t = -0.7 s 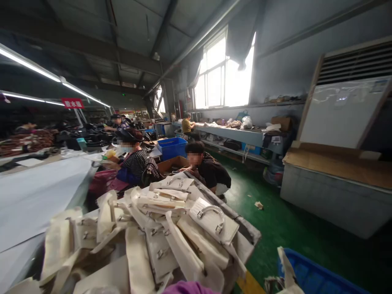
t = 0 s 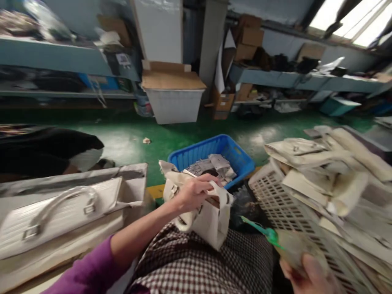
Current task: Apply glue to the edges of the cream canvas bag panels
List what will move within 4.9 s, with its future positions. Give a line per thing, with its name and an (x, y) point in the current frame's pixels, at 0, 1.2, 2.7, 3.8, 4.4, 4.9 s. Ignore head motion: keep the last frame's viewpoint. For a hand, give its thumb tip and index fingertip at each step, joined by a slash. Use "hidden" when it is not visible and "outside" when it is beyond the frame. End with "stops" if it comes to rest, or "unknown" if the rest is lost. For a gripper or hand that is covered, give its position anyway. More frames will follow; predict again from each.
cream canvas handbag: (201, 211) (210, 204) (203, 201) (203, 201) (202, 200) (201, 204)
glue squeeze bottle with green nozzle: (294, 247) (269, 239) (262, 246) stops
left hand: (214, 192)/(217, 200) (223, 185)/(220, 192) (206, 207)/(209, 214) (209, 208)/(209, 219) (208, 206)/(208, 218) (211, 216)/(210, 224)
right hand: (300, 249)/(291, 238) (270, 244)/(275, 228) (265, 241)/(265, 236) (265, 249)/(267, 237) (263, 245)/(267, 238) (267, 244)/(268, 238)

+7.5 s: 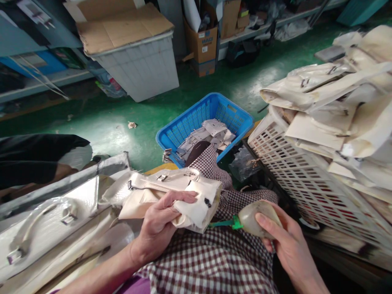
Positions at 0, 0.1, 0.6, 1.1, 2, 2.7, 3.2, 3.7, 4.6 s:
cream canvas handbag: (175, 196) (175, 196) (174, 196) (175, 195) (175, 195) (175, 191) (181, 183) (204, 168) (207, 207)
glue squeeze bottle with green nozzle: (256, 219) (261, 219) (256, 220) (258, 210) (256, 210) (268, 210) (290, 212) (321, 203) (314, 196)
left hand: (188, 210)/(196, 208) (190, 210)/(196, 207) (188, 207)/(194, 204) (191, 208)/(197, 205) (190, 206)/(197, 202) (186, 199)/(196, 197) (185, 166)/(185, 170) (180, 126)/(183, 127) (207, 218)/(218, 180)
right hand: (260, 215)/(258, 206) (264, 214)/(261, 206) (259, 217)/(256, 206) (258, 206)/(262, 199) (257, 208)/(262, 199) (272, 208)/(268, 200) (301, 210)/(276, 199) (339, 205)/(300, 185) (335, 200)/(283, 174)

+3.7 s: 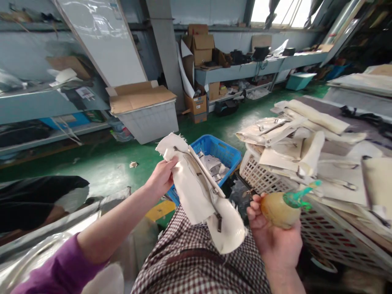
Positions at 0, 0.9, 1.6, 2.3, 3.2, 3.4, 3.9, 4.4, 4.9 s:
cream canvas handbag: (197, 189) (198, 214) (197, 202) (192, 206) (195, 209) stops
glue squeeze bottle with green nozzle: (282, 208) (266, 197) (246, 171) (276, 224) (260, 224) (257, 235) (261, 228) (262, 222) (256, 234)
left hand: (180, 159)/(182, 160) (199, 225)/(204, 191) (226, 225)/(238, 226) (208, 175)/(208, 179) (214, 180)/(212, 186) (214, 179)/(214, 184) (214, 178)/(213, 184) (214, 178)/(211, 185) (215, 178)/(214, 185)
right hand: (293, 207)/(266, 196) (274, 196)/(248, 187) (261, 167)/(243, 171) (279, 226)/(281, 211) (259, 225)/(266, 212) (258, 238)/(260, 220) (260, 231)/(265, 215) (260, 222)/(268, 211) (256, 231)/(261, 219)

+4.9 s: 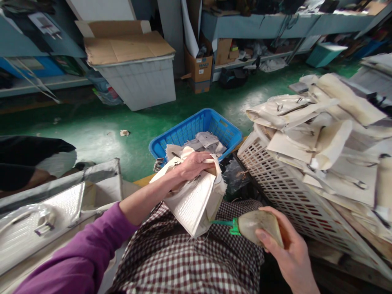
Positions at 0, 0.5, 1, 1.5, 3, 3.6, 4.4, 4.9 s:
cream canvas handbag: (192, 194) (192, 195) (192, 195) (191, 170) (159, 207) stops
glue squeeze bottle with green nozzle: (257, 227) (263, 220) (260, 223) (299, 225) (247, 213) (240, 214) (241, 212) (247, 217)
left hand: (218, 163)/(215, 169) (216, 162)/(212, 168) (218, 163)/(216, 169) (191, 150)/(197, 153) (175, 223)/(177, 226) stops
right hand: (260, 226)/(262, 211) (264, 224)/(270, 208) (262, 228)/(268, 209) (307, 224)/(302, 217) (247, 214)/(253, 202) (241, 216)/(243, 203) (241, 217)/(247, 203) (248, 219)/(252, 204)

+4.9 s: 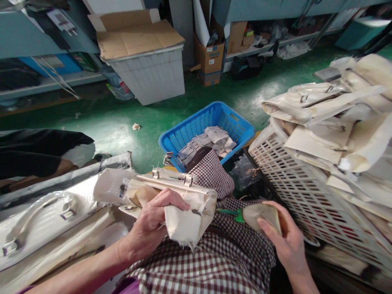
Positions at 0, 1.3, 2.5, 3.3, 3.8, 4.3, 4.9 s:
glue squeeze bottle with green nozzle: (259, 217) (249, 215) (249, 220) (250, 223) (252, 214) stops
left hand: (187, 221)/(188, 224) (182, 218)/(186, 224) (182, 231)/(183, 229) (184, 213)/(186, 214) (184, 215)/(186, 221) (185, 212)/(188, 215) (187, 212)/(189, 214)
right hand: (260, 220)/(265, 205) (252, 215)/(255, 204) (251, 213)/(249, 210) (251, 218)/(248, 209) (251, 206)/(251, 204) (251, 212)/(251, 205) (251, 209)/(253, 204)

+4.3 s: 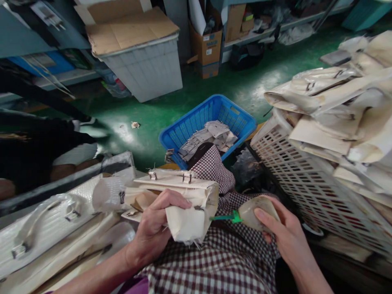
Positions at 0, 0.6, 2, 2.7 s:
glue squeeze bottle with green nozzle: (256, 213) (256, 210) (249, 200) (260, 202)
right hand: (257, 209)/(256, 200) (257, 205)/(258, 199) (249, 204)/(255, 190) (261, 202)/(267, 192)

